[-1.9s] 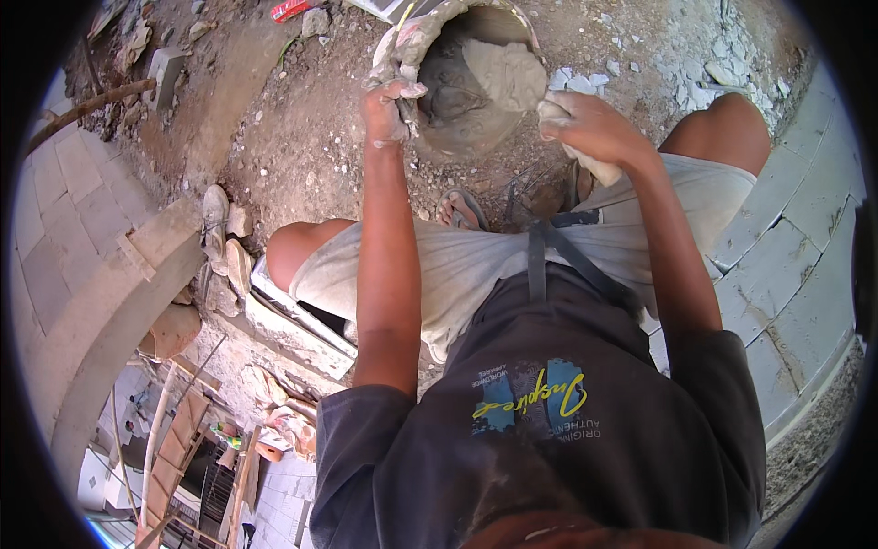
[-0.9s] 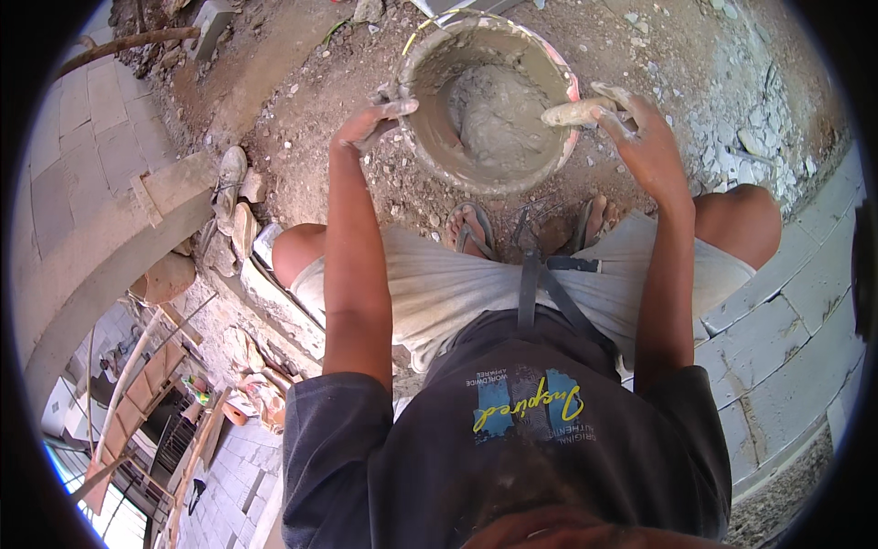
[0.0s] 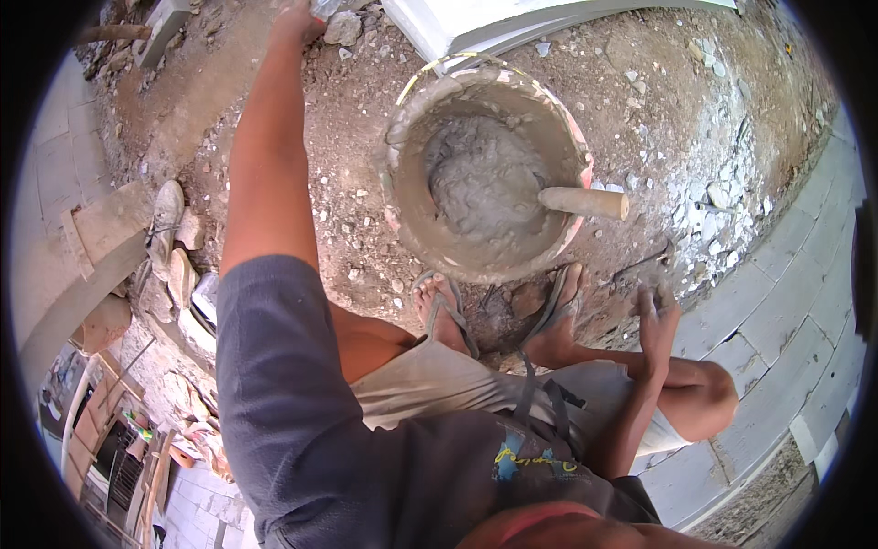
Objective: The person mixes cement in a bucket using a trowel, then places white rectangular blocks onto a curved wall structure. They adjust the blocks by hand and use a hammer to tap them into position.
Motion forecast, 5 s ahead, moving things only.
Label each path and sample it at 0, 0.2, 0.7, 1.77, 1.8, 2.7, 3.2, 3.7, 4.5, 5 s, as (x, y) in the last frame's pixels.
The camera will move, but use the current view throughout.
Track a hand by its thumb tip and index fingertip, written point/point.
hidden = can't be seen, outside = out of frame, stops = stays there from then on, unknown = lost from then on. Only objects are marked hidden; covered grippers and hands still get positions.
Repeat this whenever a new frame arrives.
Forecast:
cement-stained pink bucket: (487, 173) (487, 173) (487, 173) (487, 173) (487, 173) (487, 173) (487, 173) (487, 173) (485, 168) (519, 191)
trowel with wooden handle: (551, 198) (551, 198) (551, 198) (551, 198) (551, 198) (551, 198) (551, 198) (551, 198) (526, 218) (633, 259)
clear plastic bottle with red label: (322, 8) (278, 36) (205, 284) (419, 237) (422, 233) (436, 223) (381, 221) (387, 221) (218, 266) (218, 266)
yellow bottle cap: hidden outside outside (600, 126) (598, 124) (526, 118) (550, 115) (493, 95) hidden hidden
left hand: (315, 22)/(304, 2) (289, 44)/(268, 21) (270, 209)/(223, 99) (412, 191)/(364, 173) (418, 184)/(367, 166) (383, 184)/(382, 128) (281, 243)/(340, 154) (315, 280)/(342, 219) (399, 84)/(387, 92) (463, 113)/(461, 109)
right hand: (644, 287)/(643, 283) (673, 255)/(670, 246) outside/(463, 22) (647, 191)/(652, 163) (645, 190)/(651, 162) (588, 212)/(585, 158) (631, 270)/(663, 229) (527, 133)/(518, 156) (529, 205)/(539, 192) (632, 269)/(630, 263)

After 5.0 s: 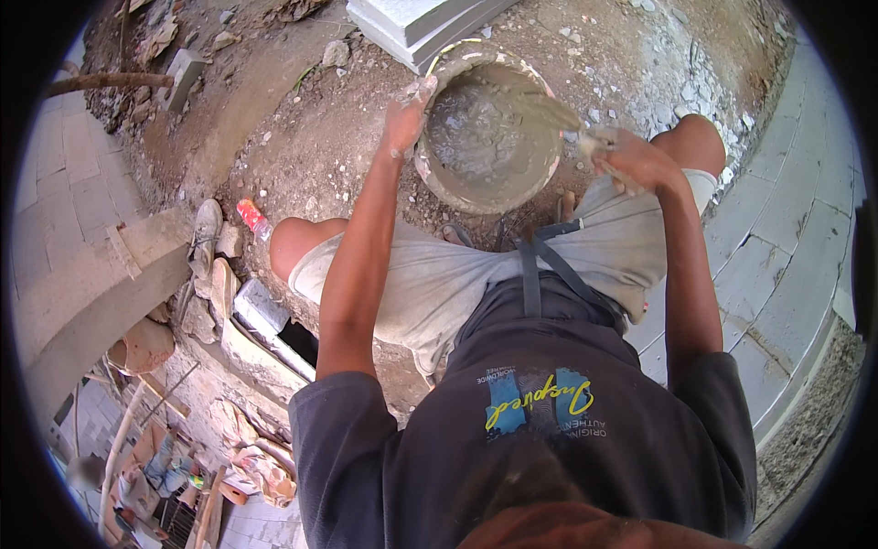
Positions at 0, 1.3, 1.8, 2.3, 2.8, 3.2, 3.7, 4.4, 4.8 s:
cement-stained pink bucket: (487, 130) (499, 146) (503, 144) (495, 144) (485, 143) (492, 135) (501, 139) (486, 143) (495, 135)
trowel with wooden handle: (576, 133) (560, 138) (527, 187) (503, 186) (497, 154) (536, 125) (527, 168) (485, 196) (515, 144)
left hand: (431, 87)/(432, 89) (462, 93)/(464, 92) (467, 95)/(468, 96) (451, 98)/(457, 96) (409, 114)/(416, 106) (429, 89)/(440, 80) (455, 95)/(460, 92) (414, 99)/(421, 92) (430, 101)/(437, 90)
right hand: (588, 151)/(592, 156) (553, 155)/(560, 142) (546, 224)/(533, 199) (505, 211)/(501, 193) (511, 163)/(496, 164) (543, 143)/(538, 114) (552, 205)/(541, 181) (479, 218)/(475, 208) (536, 145)/(513, 146)

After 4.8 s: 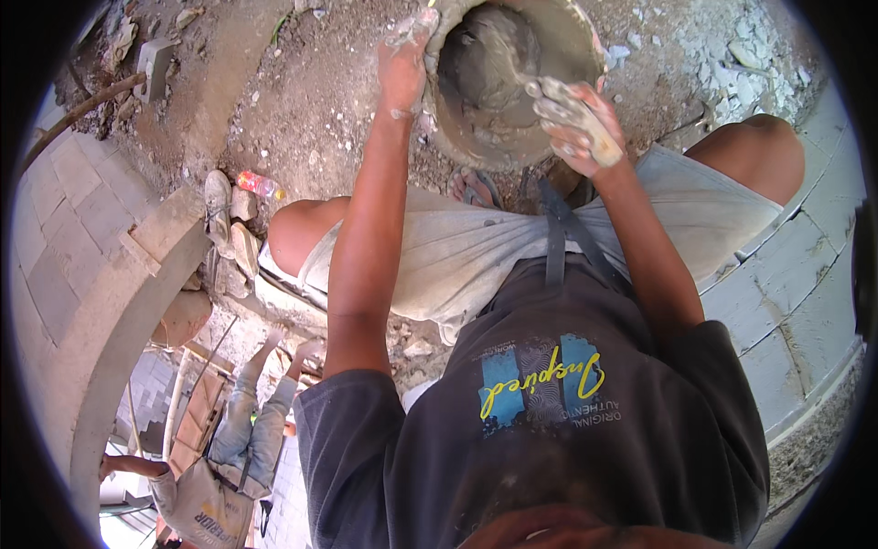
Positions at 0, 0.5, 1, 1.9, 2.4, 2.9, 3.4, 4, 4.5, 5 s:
cement-stained pink bucket: (512, 73) (520, 70) (518, 80) (464, 61) (464, 61) (464, 61) (461, 64) (576, 65) (728, 116) (691, 117)
trowel with wooden handle: (538, 91) (553, 78) (556, 62) (525, 86) (517, 81) (517, 81) (505, 73) (598, 89) (737, 132) (685, 122)
clear plastic bottle with red label: (259, 185) (259, 185) (259, 185) (259, 185) (262, 181) (305, 300) hidden hidden hidden hidden
yellow bottle cap: (280, 194) (280, 194) (280, 194) hidden hidden (317, 303) hidden hidden hidden hidden
left hand: (424, 35)/(433, 20) (454, 9)/(461, 1) (450, 22)/(462, 12) (220, 132)/(214, 141) (283, 182)/(288, 194) (312, 303)/(318, 294) (353, 276)/(358, 266) (317, 395)/(316, 386) (549, 260)/(517, 227) (680, 57)/(656, 38)
right hand: (567, 87)/(536, 89) (550, 88)/(554, 73) (572, 91)/(575, 70) (564, 85)/(558, 62) (599, 77)/(602, 64) outside outside (636, 164)/(625, 135) (765, 139)/(764, 136) (722, 136)/(731, 133)

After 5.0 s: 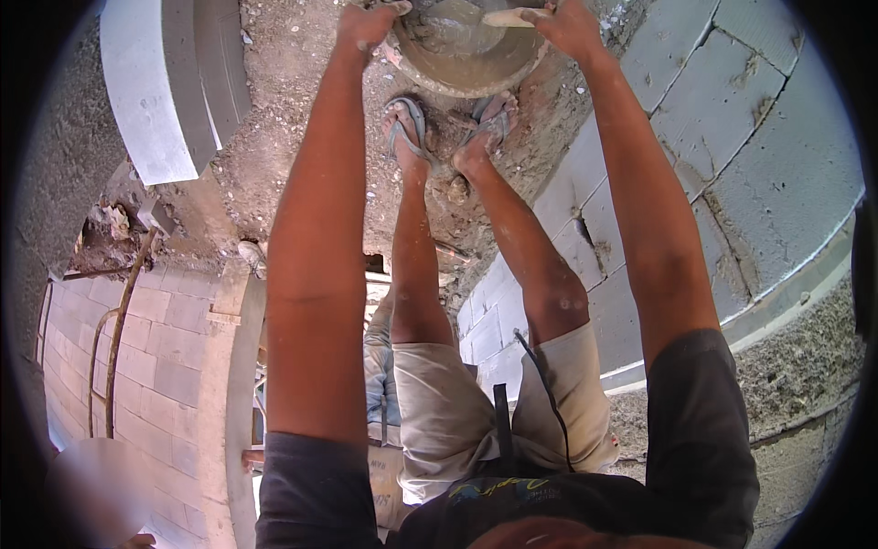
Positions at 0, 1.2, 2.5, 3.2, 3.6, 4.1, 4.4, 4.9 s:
cement-stained pink bucket: (464, 33) (500, 45) (502, 64) (497, 57) (498, 56) (499, 50) (489, 69) (487, 66)
trowel with wooden handle: (494, 19) (538, 71) (485, 94) (532, 103) (507, 61) (534, 79) (442, 83) (504, 55)
left hand: (402, 2)/outside (449, 38)/(439, 21) (449, 58)/(450, 40) (433, 43)/(440, 27) (442, 42)/(446, 26) (448, 50)/(450, 34) (426, 64)/(432, 47) (434, 67)/(437, 52)
right hand: (527, 11)/outside (547, 93)/(548, 75) (485, 107)/(489, 115) (567, 100)/(540, 95) (504, 71)/(507, 64) (536, 101)/(533, 82) (456, 104)/(459, 99) (502, 68)/(508, 68)

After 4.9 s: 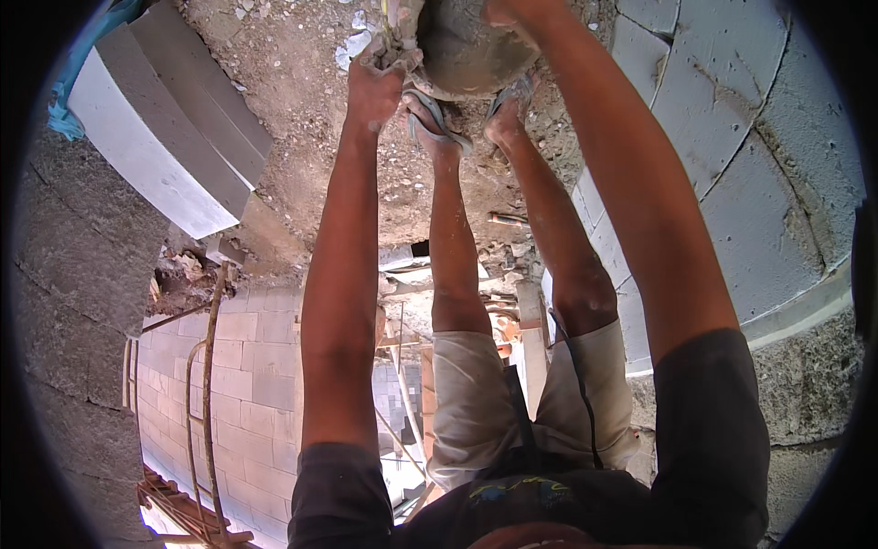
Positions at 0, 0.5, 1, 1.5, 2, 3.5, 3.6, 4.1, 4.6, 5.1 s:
cement-stained pink bucket: (469, 34) (473, 25) (473, 37) (460, 47) (468, 53) (464, 23) (466, 18) (453, 16) (458, 11) (449, 4)
trowel with wooden handle: (491, 14) (541, 34) (454, 100) (482, 43) (541, 70) (438, 41) (436, 49) outside outside (490, 38)
left hand: (412, 56)/(410, 39) (420, 71)/(416, 52) (423, 102)/(422, 84) (414, 86)/(410, 67) (406, 93)/(405, 76) (390, 53)/(386, 41) (389, 53)/(385, 41) (402, 51)/(392, 37) (410, 49)/(400, 42) (415, 46)/(398, 37)
right hand: (489, 30)/(497, 27) (541, 61)/(543, 56) (451, 119)/(457, 109) (480, 63)/(481, 53) (532, 89)/(529, 81) (451, 52)/(456, 41) (447, 61)/(453, 49) (484, 25)/(491, 21) (505, 9)/outside (482, 51)/(504, 30)

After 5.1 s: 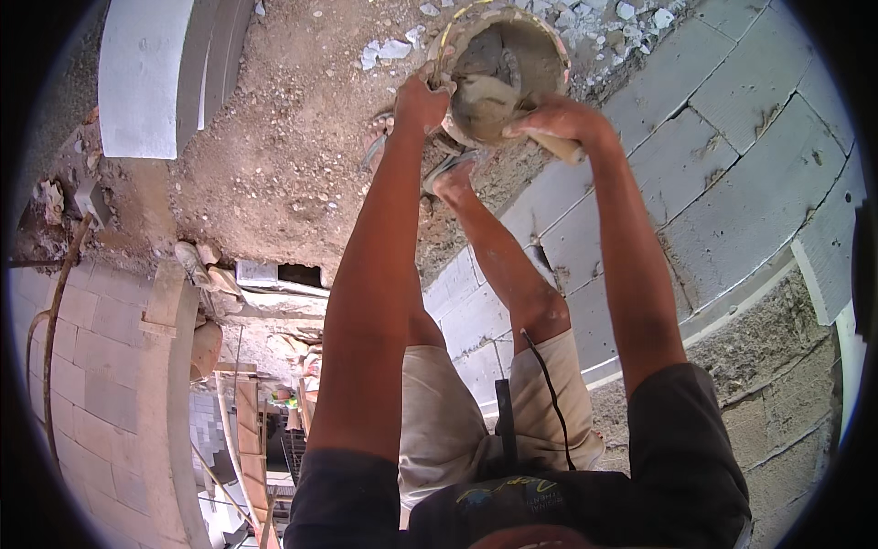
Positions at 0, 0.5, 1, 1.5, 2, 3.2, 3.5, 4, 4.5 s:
cement-stained pink bucket: (499, 74) (498, 83) (494, 95) (488, 82) (489, 80) (499, 76) (503, 82) stops
trowel with wooden handle: (519, 118) (502, 111) (484, 104) (576, 138) (498, 115) (523, 121) (503, 92) (524, 92) (549, 78)
left hand: (452, 86)/(435, 68) (447, 95)/(431, 75) (437, 91)/(435, 74) (442, 84)/(432, 63) (438, 83)/(426, 67) (447, 84)/(425, 70) (444, 88)/(428, 76) (450, 93)/(432, 79) (451, 97)/(435, 91)
right hand: (514, 125)/(525, 116) (497, 122)/(500, 128) (487, 96)/(480, 102) (565, 139)/(558, 144) (505, 146)/(504, 137) (542, 147)/(533, 132) (501, 112)/(509, 108) (522, 120)/(526, 115) (525, 110)/(528, 113)

